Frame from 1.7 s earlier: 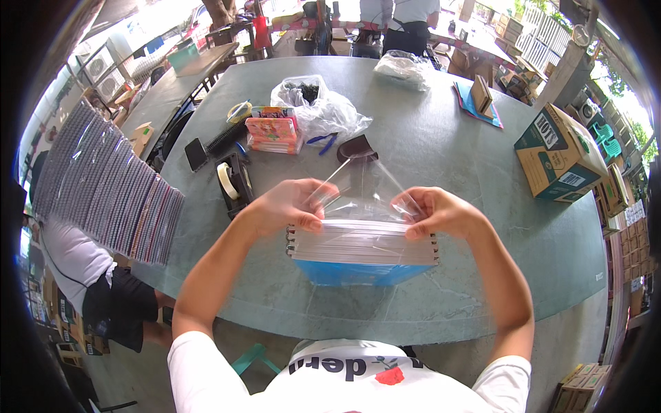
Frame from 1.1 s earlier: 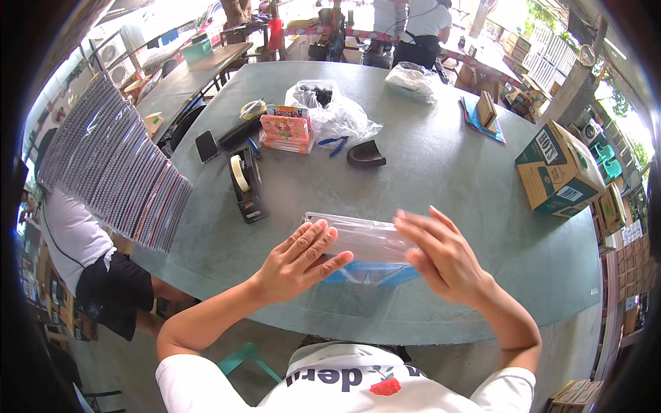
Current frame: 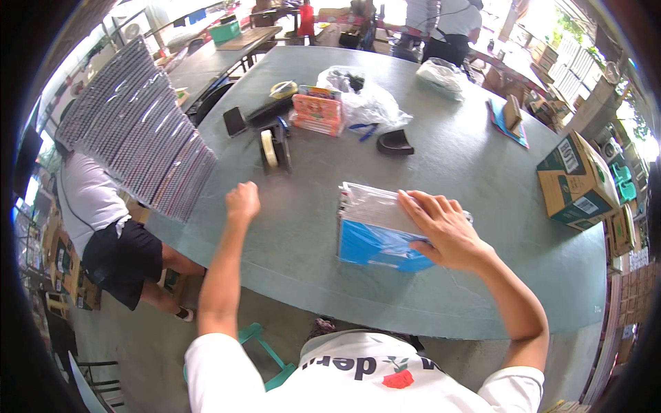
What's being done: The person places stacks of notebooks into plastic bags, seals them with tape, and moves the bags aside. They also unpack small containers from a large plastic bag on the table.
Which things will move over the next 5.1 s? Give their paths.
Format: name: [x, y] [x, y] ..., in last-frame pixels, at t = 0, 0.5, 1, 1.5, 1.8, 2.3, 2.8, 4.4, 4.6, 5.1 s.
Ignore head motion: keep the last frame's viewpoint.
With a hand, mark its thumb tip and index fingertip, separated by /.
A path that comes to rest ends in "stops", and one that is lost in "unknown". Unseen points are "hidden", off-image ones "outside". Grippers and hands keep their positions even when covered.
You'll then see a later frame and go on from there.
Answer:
stack of spiral notebooks in clear bag: [398, 229] [399, 228] [389, 286] [359, 216] [167, 43] [91, 81] [96, 66] [96, 66] hidden hidden
left hand: [251, 196]/[247, 196] [400, 249]/[385, 246] [291, 286]/[301, 282] [258, 342]/[259, 231] [116, 282]/[112, 261] [114, 293]/[118, 290] [135, 276]/[139, 274] [285, 194]/[258, 181] [285, 195]/[258, 182] [282, 199]/[255, 183]
right hand: [415, 245]/[402, 195] [411, 241]/[399, 192] [458, 292]/[452, 249] [397, 266]/[377, 255] [216, 48]/[222, 28] [94, 44]/[97, 54] [49, 222]/[59, 221] [339, 280]/[338, 249] [344, 151]/[353, 122] [327, 119]/[329, 97]

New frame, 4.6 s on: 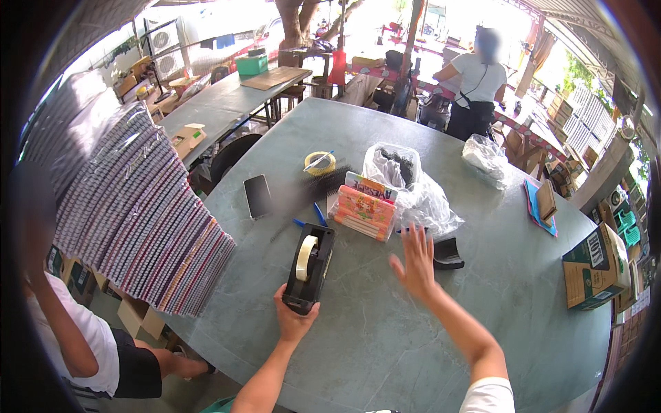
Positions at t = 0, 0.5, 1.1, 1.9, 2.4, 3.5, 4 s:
black tape dispenser: [309, 267] [307, 266] [313, 264] [313, 264] [316, 268] [340, 281] [340, 281]
large clear plastic bag with black coils: [417, 196] [417, 196] [411, 195] [413, 191] [477, 195] [520, 355] [510, 375]
clear rectangular plastic container: [393, 167] [393, 167] [393, 167] [410, 165] [503, 176] [540, 350] [517, 375]
left hand: [318, 307]/[286, 288] [313, 309]/[282, 289] [311, 311]/[280, 290] [315, 311]/[282, 290] [309, 307]/[279, 285] [492, 318]/[486, 322] [506, 340]/[505, 335]
right hand: [389, 262]/[404, 231] [368, 212]/[373, 185] [431, 218]/[433, 211] [425, 189]/[418, 188] [516, 205]/[510, 202] [537, 391]/[536, 382] [538, 386]/[525, 390]

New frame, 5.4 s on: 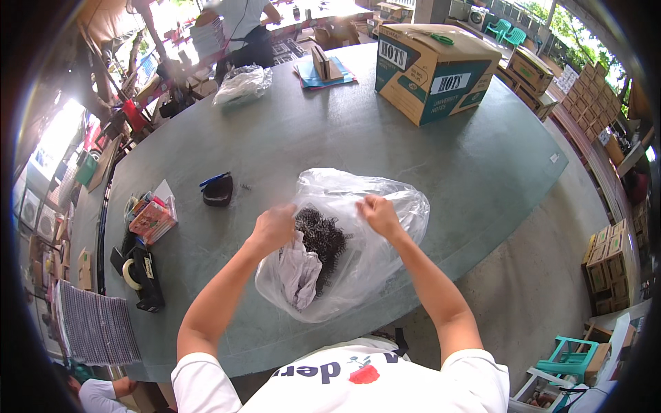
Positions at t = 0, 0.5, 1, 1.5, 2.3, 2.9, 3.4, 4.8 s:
large clear plastic bag with black coils: [341, 245] [326, 219] [319, 216] [320, 217] [305, 216] [309, 229] [312, 241] hidden
clear rectangular plastic container: [318, 251] [305, 217] [288, 208] [264, 212] [211, 179] [181, 298] stops
left hand: [290, 222]/[291, 215] [294, 189]/[295, 184] [283, 182]/[288, 171] [266, 201]/[268, 197] [172, 167]/[168, 166] [171, 246]/[158, 238] [238, 209]/[241, 200] unknown
right hand: [353, 212]/[362, 206] [366, 169]/[360, 176] [327, 241]/[333, 241] [313, 235]/[317, 248] [335, 172]/[335, 171] [348, 211]/[346, 205] [394, 258]/[401, 239] [395, 333]/[393, 325]

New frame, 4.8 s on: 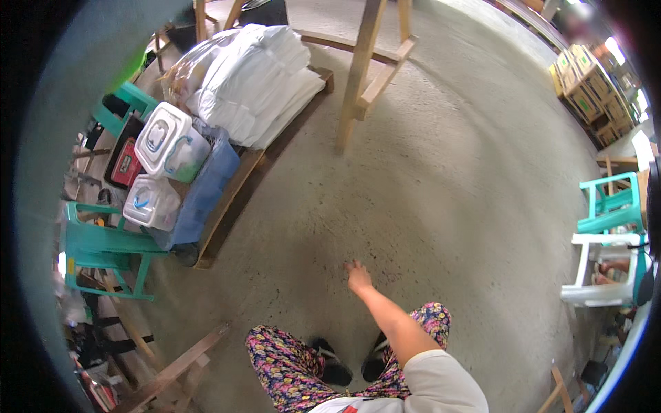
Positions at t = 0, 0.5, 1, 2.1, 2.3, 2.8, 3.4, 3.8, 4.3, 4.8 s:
large clear plastic bag with black coils: hidden hidden [41, 180] [41, 180] [43, 161] [58, 170] [56, 185] [47, 181] [81, 170] [26, 169]
right hand: [356, 276]/[349, 266] [356, 273]/[355, 268] [426, 315]/[414, 308] unknown

